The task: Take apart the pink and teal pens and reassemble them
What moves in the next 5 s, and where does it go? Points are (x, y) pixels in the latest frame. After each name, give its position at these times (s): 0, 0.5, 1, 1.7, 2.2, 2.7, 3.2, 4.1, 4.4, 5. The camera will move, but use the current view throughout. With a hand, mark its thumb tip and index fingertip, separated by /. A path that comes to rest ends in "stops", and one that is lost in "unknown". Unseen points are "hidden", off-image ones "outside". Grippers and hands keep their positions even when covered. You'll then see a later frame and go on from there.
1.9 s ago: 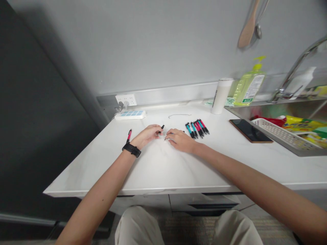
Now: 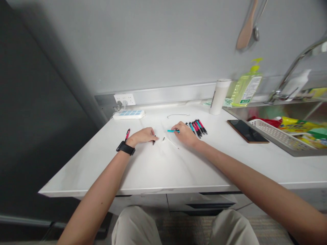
black pen grip section: (154, 142) (151, 141) (152, 140) (155, 140) (153, 140) (152, 140) (161, 135) stops
small metal pen spring: (163, 139) (163, 139) (163, 139) (163, 139) (166, 140) (166, 140) (167, 132) stops
left hand: (158, 140)/(154, 137) (157, 138)/(154, 138) (154, 137)/(156, 135) (155, 137)/(154, 140) (155, 138)/(153, 140) (154, 138)/(153, 140) (160, 136)/(160, 134) (163, 134)/(163, 135) stops
right hand: (176, 131)/(171, 131) (176, 125)/(174, 124) (175, 133)/(173, 132) (166, 141)/(162, 140) (169, 139)/(165, 139) (169, 139)/(167, 140) (170, 131)/(169, 132) stops

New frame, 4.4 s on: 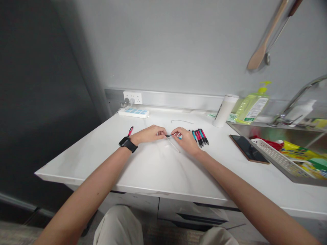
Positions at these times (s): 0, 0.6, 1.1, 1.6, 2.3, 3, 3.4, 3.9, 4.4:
black pen grip section: (167, 136) (166, 136) (166, 135) (165, 135) (164, 134) (162, 132) (164, 135) (164, 133) (164, 132)
white ink refill: (175, 146) (175, 146) (175, 146) (173, 143) (170, 138) (172, 131) (177, 127) (178, 127) (176, 129)
left hand: (166, 137)/(166, 138) (166, 138)/(167, 138) (165, 138)/(167, 137) (166, 138)/(167, 135) (165, 137)/(166, 135) (165, 134)/(166, 132) (166, 135)/(167, 131) (167, 131)/(166, 129) (168, 134)/(166, 128)
right hand: (174, 135)/(171, 135) (173, 135)/(171, 135) (173, 135)/(170, 136) (174, 143)/(174, 143) (177, 139)/(176, 140) (179, 132)/(175, 134) (180, 128)/(176, 127) (179, 130)/(176, 126) (178, 132)/(175, 129)

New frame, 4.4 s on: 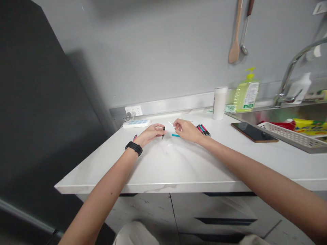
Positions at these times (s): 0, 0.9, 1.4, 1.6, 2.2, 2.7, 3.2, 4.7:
black pen grip section: (163, 132) (165, 133) (166, 135) (166, 135) (165, 134) (167, 134) (164, 133) (167, 140)
white ink refill: (173, 125) (177, 120) (174, 125) (173, 127) (166, 126) (165, 127) (163, 127) (166, 133)
left hand: (167, 132)/(165, 128) (167, 136)/(167, 132) (168, 137)/(168, 132) (168, 137)/(168, 132) (167, 131)/(167, 128) (167, 131)/(167, 119) (165, 131)/(163, 120) (168, 137)/(168, 127)
right hand: (177, 129)/(173, 127) (178, 119)/(179, 118) (175, 126)/(177, 120) (174, 127)/(174, 122) (177, 130)/(172, 127) (178, 133)/(174, 134) (177, 138)/(172, 137) (174, 143)/(171, 144)

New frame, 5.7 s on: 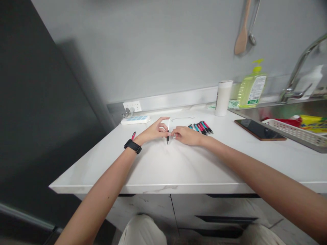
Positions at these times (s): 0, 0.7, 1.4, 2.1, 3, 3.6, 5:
black pen grip section: (168, 138) (162, 144) stops
white ink refill: (169, 128) (163, 135) (160, 136) stops
left hand: (170, 136)/(171, 120) (167, 139)/(164, 130) (172, 135)/(170, 133) (169, 133)/(168, 132) (164, 132)/(165, 133) (168, 129)/(167, 130) (168, 127)/(167, 125)
right hand: (176, 137)/(171, 137) (178, 135)/(174, 137) (171, 135)/(172, 128) (173, 132)/(172, 130) (181, 134)/(174, 130) (179, 136)/(174, 134) (175, 137)/(171, 132)

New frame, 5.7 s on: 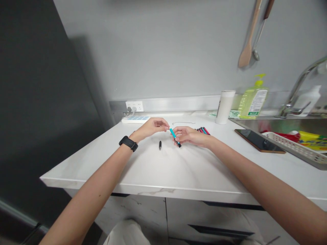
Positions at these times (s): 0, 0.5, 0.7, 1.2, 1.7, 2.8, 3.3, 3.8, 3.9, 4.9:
left hand: (170, 130)/(169, 129) (171, 126)/(170, 128) (165, 126)/(162, 132) (157, 138)/(151, 139) (156, 139)/(151, 139) (158, 138)/(151, 138) (159, 138)/(151, 138) (160, 138)/(151, 139) stops

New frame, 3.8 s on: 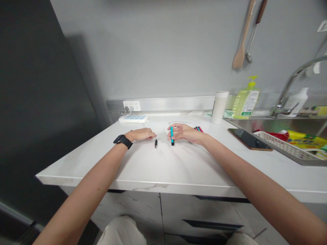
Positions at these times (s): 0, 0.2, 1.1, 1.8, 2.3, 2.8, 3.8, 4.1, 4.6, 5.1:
teal pen barrel: (172, 136) (172, 135) (173, 135) (173, 136) (173, 136) (174, 137) (174, 136) (173, 136) (175, 133) (176, 131)
black pen grip section: (156, 144) (156, 144) (156, 144) (156, 144) (156, 144) (156, 144) (158, 134) (159, 131) (158, 130) (157, 130)
white ink refill: (156, 136) (156, 136) (156, 136) (156, 136) (156, 136) (156, 136) (161, 125) (161, 123) (162, 122) (164, 126)
left hand: (155, 137)/(147, 138) (156, 137)/(148, 138) (157, 136)/(148, 138) (155, 138)/(148, 143) (154, 138)/(148, 143) (154, 138)/(148, 144) (158, 132)/(153, 136) (159, 131)/(153, 134) (158, 131)/(159, 131) (157, 132)/(159, 133)
right hand: (172, 139)/(169, 130) (171, 139)/(168, 131) (172, 138)/(168, 130) (171, 139)/(168, 130) (172, 139)/(168, 130) (173, 140)/(169, 130) (172, 139)/(169, 128) (172, 138)/(171, 128) (173, 134)/(171, 128) (175, 132)/(171, 127)

